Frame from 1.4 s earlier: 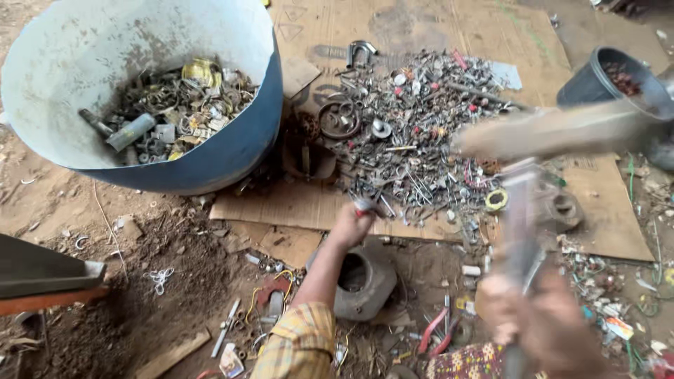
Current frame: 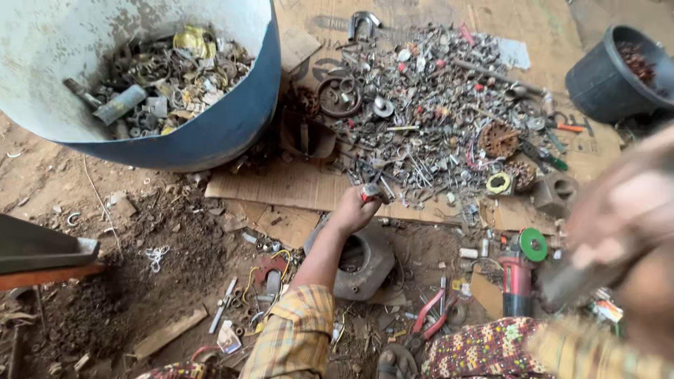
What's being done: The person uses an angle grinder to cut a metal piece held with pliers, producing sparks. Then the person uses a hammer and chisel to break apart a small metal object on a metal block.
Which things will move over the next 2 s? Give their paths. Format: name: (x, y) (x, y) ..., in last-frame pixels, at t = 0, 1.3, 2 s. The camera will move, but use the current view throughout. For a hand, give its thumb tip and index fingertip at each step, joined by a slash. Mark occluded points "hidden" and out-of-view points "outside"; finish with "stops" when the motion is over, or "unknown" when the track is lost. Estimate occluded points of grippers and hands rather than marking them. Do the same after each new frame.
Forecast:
hammer with steel handle: (584, 272) (454, 210) (415, 261)
red metal chisel: (372, 194) (324, 182) (293, 222)
left hand: (377, 202)/(383, 200) (334, 172)/(340, 165) (271, 210)/(279, 212)
right hand: (613, 211)/(620, 187) (434, 258)/(443, 248) (416, 254)/(417, 231)

